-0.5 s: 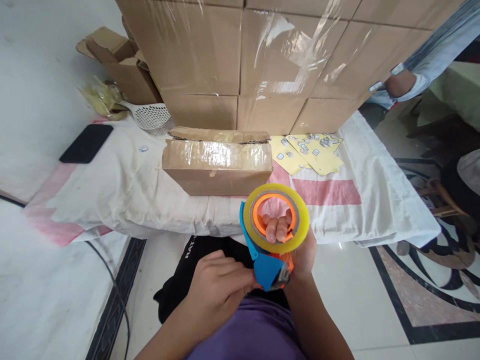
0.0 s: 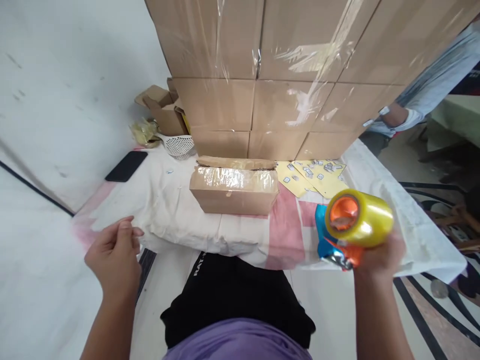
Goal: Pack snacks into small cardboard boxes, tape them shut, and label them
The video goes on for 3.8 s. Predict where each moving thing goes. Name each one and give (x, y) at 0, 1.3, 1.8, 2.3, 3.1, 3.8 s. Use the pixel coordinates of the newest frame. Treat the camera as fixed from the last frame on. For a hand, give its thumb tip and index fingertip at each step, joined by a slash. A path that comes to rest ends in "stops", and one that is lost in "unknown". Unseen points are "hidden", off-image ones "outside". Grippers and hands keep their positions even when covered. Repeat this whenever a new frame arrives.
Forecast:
blue and orange tape dispenser with yellow roll: (351, 228) (341, 204) stops
strip of clear tape: hidden (222, 174) (206, 176) (205, 173) (217, 173) (236, 178)
left hand: (129, 221)/(131, 217) (184, 198)/(159, 181) (197, 186)/(199, 174) (202, 192)/(205, 183) (199, 196)/(196, 181) (198, 199)/(197, 194)
right hand: (387, 226)/(360, 223) (230, 152)/(227, 163) (206, 162)/(200, 168) (202, 164)/(204, 167) (224, 149)/(235, 144) (289, 182)/(287, 180)

